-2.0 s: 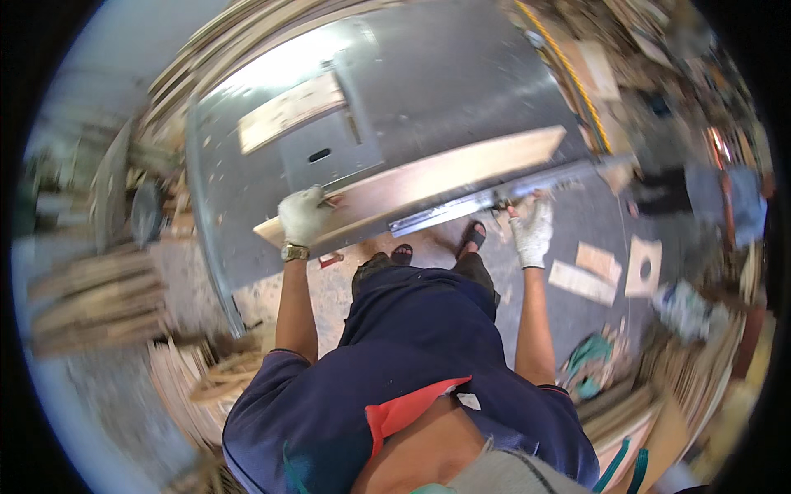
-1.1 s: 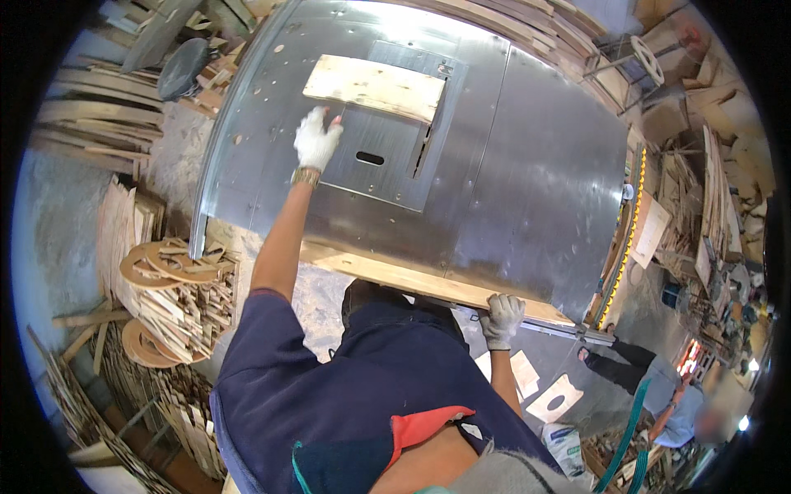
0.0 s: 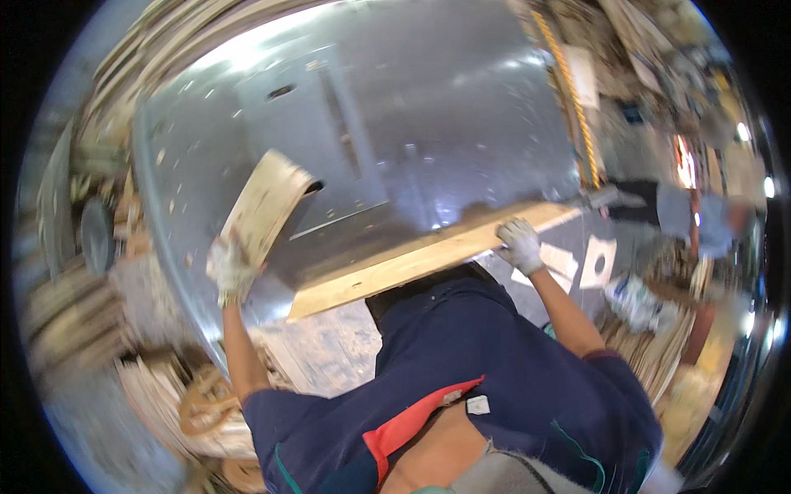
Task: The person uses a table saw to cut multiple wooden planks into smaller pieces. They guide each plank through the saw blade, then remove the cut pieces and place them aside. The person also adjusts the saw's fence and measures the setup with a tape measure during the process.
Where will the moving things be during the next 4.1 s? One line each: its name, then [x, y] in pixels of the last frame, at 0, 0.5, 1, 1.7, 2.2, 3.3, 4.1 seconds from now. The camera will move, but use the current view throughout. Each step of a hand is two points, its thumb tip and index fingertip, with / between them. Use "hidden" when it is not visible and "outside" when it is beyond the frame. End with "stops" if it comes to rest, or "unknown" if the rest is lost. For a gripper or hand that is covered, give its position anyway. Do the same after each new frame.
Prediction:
long wooden plank: [420, 259] [447, 244] [466, 235] [438, 203] [438, 202] [457, 199] [463, 207]
short pale wooden board: [263, 212] [314, 234] hidden hidden hidden hidden hidden
left hand: [262, 268]/[230, 226] [314, 315]/[275, 277] [654, 147]/[626, 94] [304, 278]/[287, 275] [295, 274]/[289, 276] [310, 265]/[310, 267] [438, 266]/[415, 236]
right hand: [496, 248]/[500, 234] [475, 246]/[471, 233] [468, 249]/[466, 241] [473, 188]/[475, 177] [467, 182]/[475, 178] [484, 174]/[488, 162] [488, 186]/[496, 167]

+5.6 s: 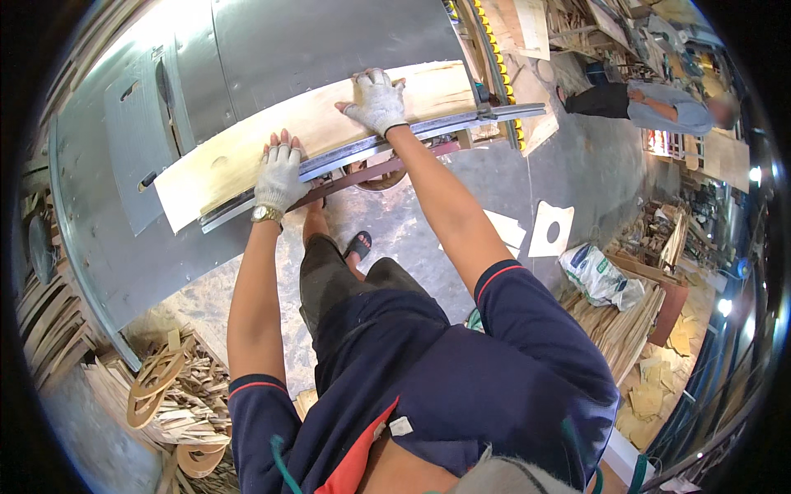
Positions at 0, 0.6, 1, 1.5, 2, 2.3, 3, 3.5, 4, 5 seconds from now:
long wooden plank: [309, 130] [315, 129] [315, 129] [311, 129] [302, 103] [296, 86] [286, 59] [280, 46] [287, 22] [332, 153]
sliding metal saw table with fence: [328, 37] [326, 42] [325, 43] [319, 52] [323, 13] [318, 0] outside outside outside [322, 44]
left hand: [312, 183]/[292, 138] [312, 186]/[293, 139] [312, 187]/[293, 141] [317, 180]/[300, 149] [307, 156]/[295, 116] [304, 141]/[291, 100] [299, 109]/[282, 72] [295, 89]/[276, 53] [289, 67]/[271, 35] [335, 215]/[313, 169]
right hand: [338, 104]/[357, 73] [331, 91]/[358, 80] [329, 89]/[357, 84] [338, 85]/[360, 73] [339, 61]/[362, 55] [336, 48]/[359, 43] [330, 24]/[352, 20] [326, 8]/[345, 3] outside [345, 119]/[360, 105]

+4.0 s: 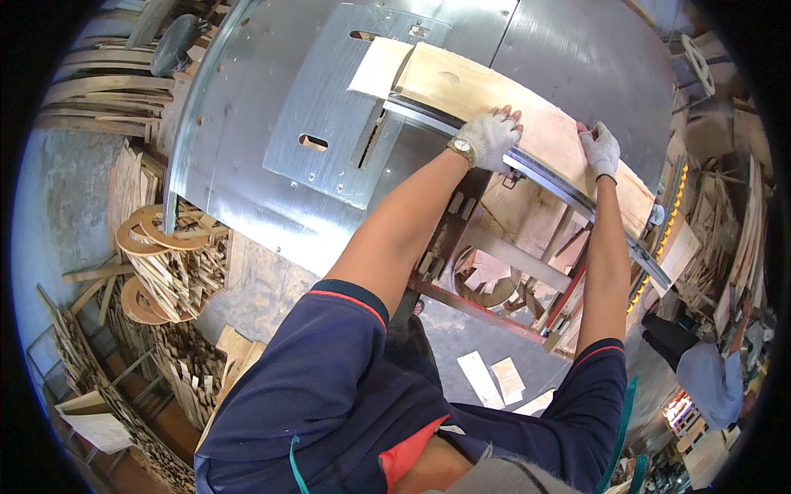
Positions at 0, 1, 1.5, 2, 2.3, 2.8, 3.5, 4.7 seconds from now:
long wooden plank: [534, 121] [465, 266] [533, 398] [461, 423] stops
small rectangular wood block: [379, 68] [379, 68] [379, 68] [379, 68] [379, 68] [379, 68] [334, 134] [355, 336]
sliding metal saw table with fence: [591, 80] [541, 179] [561, 200] stops
left hand: [504, 174]/[516, 128] [423, 310]/[444, 272] [422, 292]/[442, 260] [364, 305]/[353, 298] [271, 260]/[272, 259] [327, 94]/[324, 84] [334, 119]/[340, 99] [327, 305]/[329, 298]
right hand: [577, 126]/[592, 137] [500, 263]/[518, 258] [514, 445]/[512, 449] [431, 393]/[430, 399] [409, 369]/[413, 370] [407, 365]/[408, 368] [387, 361]/[389, 363] [382, 321]/[379, 317]

